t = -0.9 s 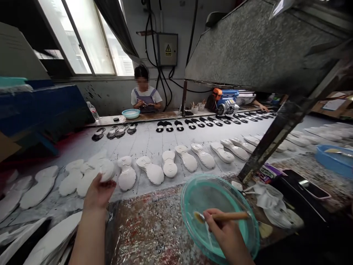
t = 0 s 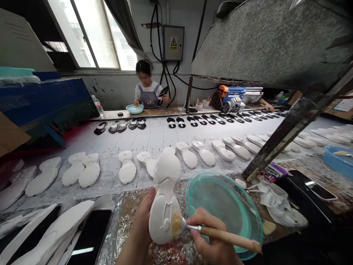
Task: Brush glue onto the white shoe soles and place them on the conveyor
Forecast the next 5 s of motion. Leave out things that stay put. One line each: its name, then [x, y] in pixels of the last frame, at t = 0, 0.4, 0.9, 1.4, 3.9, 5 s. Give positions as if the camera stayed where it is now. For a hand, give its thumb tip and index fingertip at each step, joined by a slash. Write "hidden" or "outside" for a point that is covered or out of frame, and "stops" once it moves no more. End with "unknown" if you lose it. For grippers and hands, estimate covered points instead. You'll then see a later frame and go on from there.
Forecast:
wooden-handled glue brush: [216, 233] [220, 235] [200, 241] [165, 254] [217, 238] hidden
white shoe sole: [139, 178] [161, 193] [149, 190] [150, 196] [154, 206] [145, 195]
right hand: [192, 228]/[187, 225] [200, 220]/[195, 220] [176, 228]/[171, 225] [184, 257]/[172, 257] [190, 214]/[186, 223] unknown

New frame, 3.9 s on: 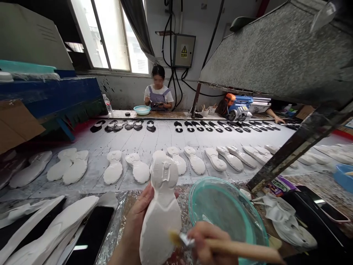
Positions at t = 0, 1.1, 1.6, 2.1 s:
wooden-handled glue brush: [223, 247] hidden [212, 261] [233, 256]
white shoe sole: [161, 208] [151, 196] [154, 209] [161, 211]
left hand: [158, 186]/[169, 186] [146, 182]/[159, 179] [155, 180]/[166, 186] [165, 186]/[184, 207]

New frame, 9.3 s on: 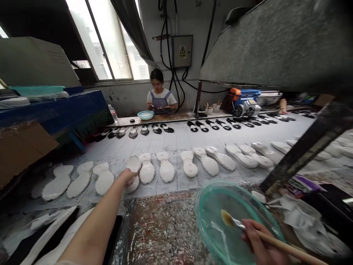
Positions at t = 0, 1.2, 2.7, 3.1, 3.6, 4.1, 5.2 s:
wooden-handled glue brush: [268, 239] [244, 253] outside outside [219, 257] [227, 226] [213, 233]
white shoe sole: [132, 173] hidden hidden [160, 199] [171, 208] [152, 223] [167, 204]
right hand: [246, 223]/[243, 223] [214, 238]/[210, 235] outside [202, 263]/[190, 261] [192, 236]/[183, 230] [217, 223]/[223, 237] [187, 229]/[180, 228]

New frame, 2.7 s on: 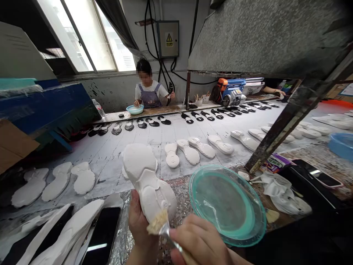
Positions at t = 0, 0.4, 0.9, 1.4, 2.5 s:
wooden-handled glue brush: [174, 241] [196, 238] [207, 224] [216, 204] [202, 208]
white shoe sole: hidden [154, 188] [165, 193] [149, 211] [161, 191]
right hand: [177, 264]/[166, 254] [194, 233]/[183, 232] [184, 212]/[176, 208] [208, 202]/[214, 214] [180, 208]/[174, 208]

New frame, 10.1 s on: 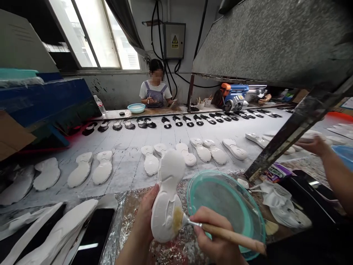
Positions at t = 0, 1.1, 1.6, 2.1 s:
wooden-handled glue brush: [218, 231] [187, 251] [198, 242] [210, 232]
white shoe sole: [167, 196] hidden [143, 189] [162, 200]
right hand: [198, 224]/[192, 222] [181, 239]/[172, 235] unknown

